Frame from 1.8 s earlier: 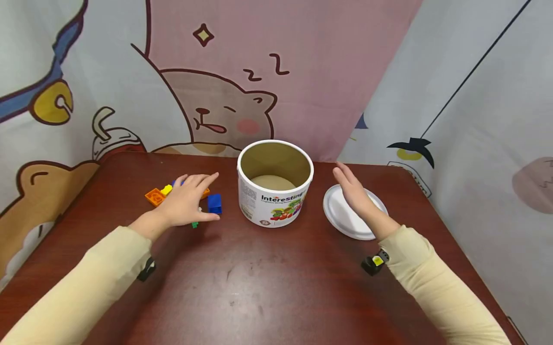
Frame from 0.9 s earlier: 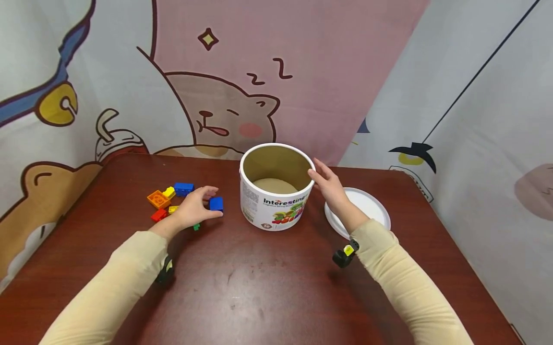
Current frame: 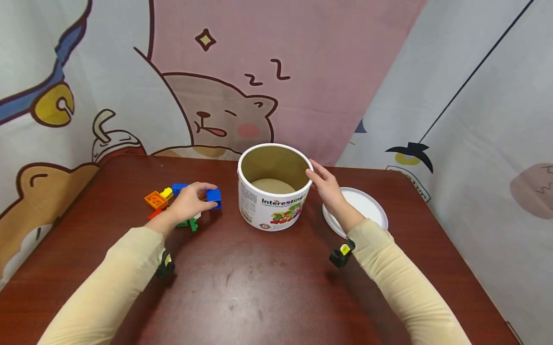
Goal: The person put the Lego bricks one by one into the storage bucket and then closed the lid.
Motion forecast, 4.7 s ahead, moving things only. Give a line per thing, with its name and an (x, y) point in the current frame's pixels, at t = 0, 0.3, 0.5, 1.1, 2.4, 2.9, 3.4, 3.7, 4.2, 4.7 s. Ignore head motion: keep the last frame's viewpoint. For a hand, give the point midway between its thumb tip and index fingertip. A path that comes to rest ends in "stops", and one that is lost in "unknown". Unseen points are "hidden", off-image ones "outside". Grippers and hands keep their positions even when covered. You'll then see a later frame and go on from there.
blue square Lego brick: (213, 197) (210, 190) (209, 187) (222, 168) hidden (278, 190) stops
left hand: (222, 196) (219, 188) (218, 183) (231, 164) (276, 160) (236, 157) (213, 183) (212, 189) (206, 192) (204, 193)

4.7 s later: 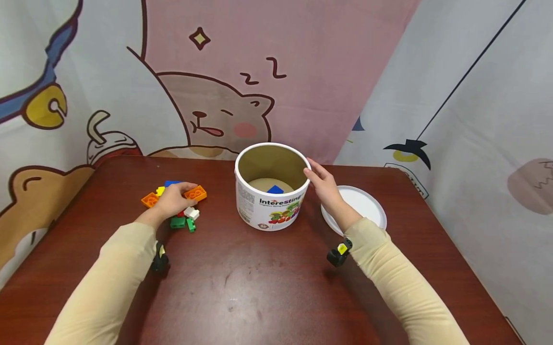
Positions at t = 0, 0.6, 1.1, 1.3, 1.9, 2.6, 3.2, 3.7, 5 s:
orange Lego brick: (195, 194) (195, 184) (197, 168) (201, 164) (221, 154) (257, 155) (274, 161) hidden hidden
left hand: (202, 194) (201, 184) (205, 168) (209, 163) (230, 154) (266, 156) (282, 160) (268, 149) (178, 185)

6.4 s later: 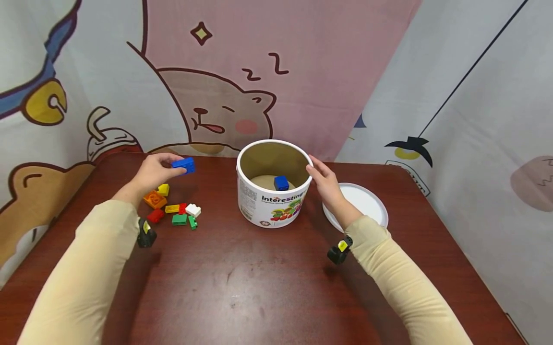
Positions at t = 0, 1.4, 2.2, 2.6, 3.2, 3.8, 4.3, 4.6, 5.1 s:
blue rectangular Lego brick: (183, 166) (237, 147) (275, 159) (285, 187) stops
left hand: (189, 165) (244, 145) (282, 156) (269, 148) (193, 158) (162, 188) (157, 194) (153, 195) (155, 201)

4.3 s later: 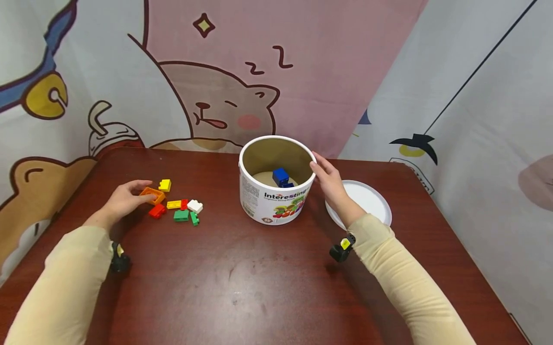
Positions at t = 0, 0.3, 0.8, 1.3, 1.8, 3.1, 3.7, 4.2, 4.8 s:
orange Lego brick: (153, 196) (152, 196) (156, 194) (155, 181) (178, 163) (261, 149) (270, 162) (264, 173) (264, 173)
left hand: (159, 190) (154, 191) (157, 197) (156, 184) (177, 163) (260, 148) (274, 151) (227, 140) (170, 165)

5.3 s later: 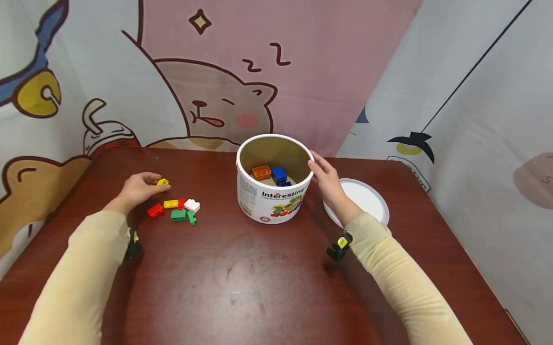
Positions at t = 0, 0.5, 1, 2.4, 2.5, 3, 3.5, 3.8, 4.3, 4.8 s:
yellow Lego brick: (162, 182) (163, 181) (167, 171) (210, 143) (216, 141) (248, 140) (270, 148) (276, 151) (292, 180) (292, 180)
left hand: (170, 183) (171, 182) (175, 171) (222, 143) (228, 141) (260, 140) (283, 148) (286, 148) (252, 134) (190, 158)

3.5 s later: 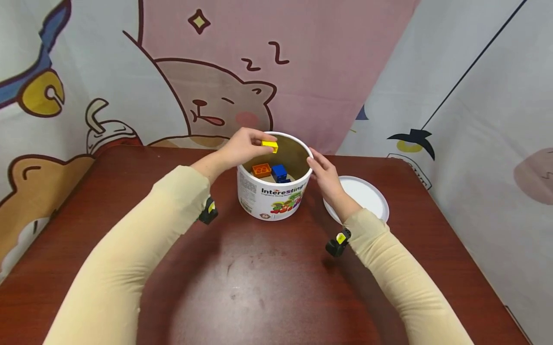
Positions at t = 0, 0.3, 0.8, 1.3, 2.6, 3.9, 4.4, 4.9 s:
yellow Lego brick: (270, 146) (275, 149) (291, 178) stops
red Lego brick: (157, 208) (157, 208) (157, 208) (157, 208) (158, 206) (174, 171) (194, 153) (226, 144)
left hand: (281, 146) (284, 146) (250, 132) (190, 156) (165, 208) (182, 171) (203, 153) (234, 143)

